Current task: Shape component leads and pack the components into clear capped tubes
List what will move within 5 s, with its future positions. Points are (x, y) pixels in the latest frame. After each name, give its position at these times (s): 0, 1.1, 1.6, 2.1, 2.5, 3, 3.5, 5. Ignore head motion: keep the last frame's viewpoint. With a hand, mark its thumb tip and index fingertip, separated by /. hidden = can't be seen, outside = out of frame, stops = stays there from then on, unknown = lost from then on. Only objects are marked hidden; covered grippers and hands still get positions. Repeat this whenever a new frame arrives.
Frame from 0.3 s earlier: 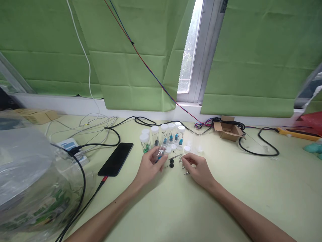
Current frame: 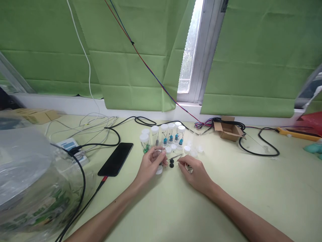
clear tube with blue components: (159, 161) (169, 163) (169, 164) (172, 164) stops
white tube cap: (187, 149) (187, 149) (187, 149) (187, 149) (187, 149) (187, 149) (187, 150) (186, 157)
left hand: (166, 151)/(165, 150) (175, 165)/(171, 151) (174, 167)/(172, 154) (178, 172)/(174, 158) (164, 153)/(165, 152) (172, 160)/(171, 155) (176, 166)/(174, 158) (177, 166)/(174, 161)
right hand: (181, 164)/(177, 164) (183, 165)/(179, 161) (183, 165)/(179, 162) (183, 166)/(179, 161) (185, 161)/(181, 158) (190, 157)/(186, 150) (183, 159)/(183, 150) (187, 159)/(182, 155)

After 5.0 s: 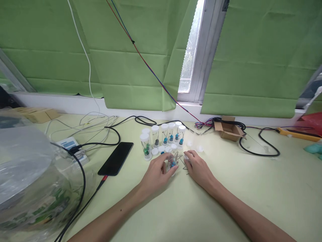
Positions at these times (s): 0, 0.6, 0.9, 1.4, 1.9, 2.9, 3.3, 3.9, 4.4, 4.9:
clear tube with blue components: (172, 163) (172, 163) (171, 162) (175, 165) (176, 166) (179, 171) stops
white tube cap: (186, 157) (188, 154) (189, 151) (190, 154) (191, 157) (195, 164) stops
left hand: (177, 165)/(174, 161) (177, 167)/(174, 163) (176, 163)/(174, 164) (178, 168)/(179, 158) (179, 172)/(180, 160) (181, 176)/(184, 166) (181, 176)/(185, 169) (180, 176)/(184, 170) (180, 177)/(183, 167) (181, 174)/(182, 168)
right hand: (187, 159)/(183, 155) (187, 155)/(184, 152) (189, 154)/(184, 148) (193, 153)/(187, 151) (191, 156)/(185, 153) (187, 159)/(187, 165) (188, 158)/(191, 168) (189, 159)/(190, 169) (189, 159)/(189, 169) (185, 161)/(184, 162)

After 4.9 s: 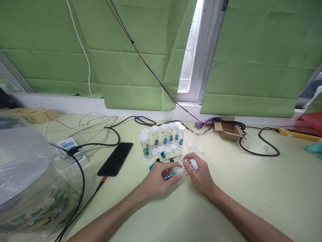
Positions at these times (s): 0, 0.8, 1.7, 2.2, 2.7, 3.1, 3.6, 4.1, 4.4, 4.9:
white tube cap: (194, 165) (195, 166) (194, 166) (194, 166) (192, 158) (193, 161) (195, 161) (198, 158) (197, 157) (195, 158)
left hand: (181, 175)/(182, 169) (182, 177)/(183, 171) (182, 177)/(183, 174) (183, 178)/(184, 173) (183, 177)/(183, 169) (185, 181)/(185, 173) (185, 185)/(183, 170) (183, 179)/(183, 163) stops
right hand: (185, 161)/(184, 162) (187, 161)/(190, 169) (188, 162)/(189, 170) (187, 161)/(189, 170) (186, 162)/(187, 151) (187, 160)/(184, 158) (190, 158)/(187, 160) (193, 155)/(190, 158) (193, 155)/(189, 156) (188, 158)/(187, 155)

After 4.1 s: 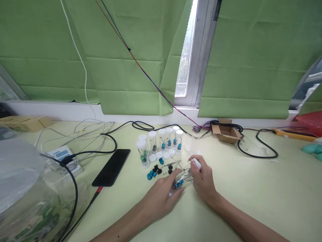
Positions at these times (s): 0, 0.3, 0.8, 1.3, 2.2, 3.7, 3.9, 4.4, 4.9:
clear tube with blue components: (183, 179) (183, 179) (182, 179) (179, 173) (185, 149) (186, 146) (186, 146) (180, 151) (170, 175)
white tube cap: (197, 164) (196, 163) (194, 164) (191, 160) (186, 137) (187, 137) (187, 137) (184, 139) (180, 156)
left hand: (183, 188)/(182, 170) (182, 187)/(183, 171) (182, 187)/(182, 172) (179, 184)/(177, 164) (181, 196)/(178, 208) (181, 196)/(177, 209) (180, 195)/(176, 207) (173, 176)/(173, 166) (177, 177)/(174, 175)
right hand: (192, 162)/(189, 164) (191, 161)/(188, 163) (187, 165)/(186, 162) (183, 163)/(183, 155) (185, 147)/(183, 142) (196, 144)/(194, 142) (188, 137)/(188, 132) (180, 142)/(179, 138) (173, 153)/(188, 158)

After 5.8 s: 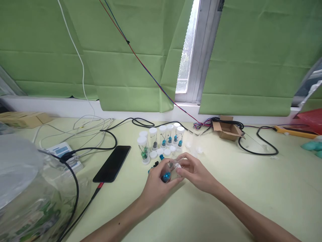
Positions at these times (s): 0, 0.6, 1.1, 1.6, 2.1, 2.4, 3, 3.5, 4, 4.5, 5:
clear tube with blue components: (169, 172) (170, 170) (170, 169) (170, 168) (169, 169) (167, 166) (167, 167) (167, 168) (167, 168) (161, 163) (161, 163)
white tube cap: (176, 169) (175, 171) (173, 170) (173, 170) (172, 169) (171, 165) (172, 166) (174, 168) (174, 167) (168, 160) (173, 150)
bent metal lead: hidden hidden hidden hidden hidden (191, 148) (178, 150) (174, 158) (172, 158) hidden hidden
left hand: (182, 176)/(176, 166) (177, 173)/(173, 170) (176, 173)/(172, 168) (176, 172)/(172, 169) (175, 172)/(172, 170) (175, 168)/(170, 165) (175, 167)/(170, 164) (176, 170)/(172, 164) (177, 170)/(173, 166) (171, 163)/(167, 158) (172, 162)/(166, 158)
right hand: (177, 169)/(176, 163) (180, 169)/(181, 170) (200, 176)/(199, 181) (207, 177)/(195, 178) (202, 169)/(196, 172) (197, 150)/(193, 153) (187, 148)/(180, 153) (176, 152)/(174, 149) (175, 150)/(171, 148) (174, 150)/(172, 149) (172, 152)/(170, 150)

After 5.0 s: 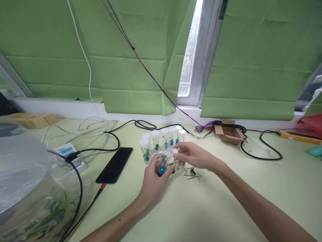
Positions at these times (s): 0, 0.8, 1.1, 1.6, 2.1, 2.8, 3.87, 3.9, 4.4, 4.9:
clear tube with blue components: (163, 165) (168, 171) (169, 171) (169, 171) (169, 172) (169, 172) (169, 172) (169, 172) (170, 168) (189, 151)
white tube cap: (175, 153) (177, 152) (179, 155) (179, 156) (178, 156) (178, 157) (177, 157) (177, 156) (178, 153) (194, 140)
left hand: (174, 164)/(167, 160) (176, 169)/(171, 171) (176, 171)/(169, 175) (176, 172)/(171, 176) (175, 172)/(172, 174) (176, 172)/(171, 176) (176, 172)/(171, 176) (176, 172)/(171, 176) (175, 170)/(173, 165) (174, 168)/(173, 167)
right hand: (173, 155)/(172, 153) (173, 156)/(176, 157) (172, 155)/(177, 160) (172, 154)/(179, 160) (170, 160)/(175, 159) (171, 158)/(177, 161) (170, 156)/(173, 160) (169, 156)/(172, 160) (171, 158)/(174, 155) (189, 144)/(188, 139)

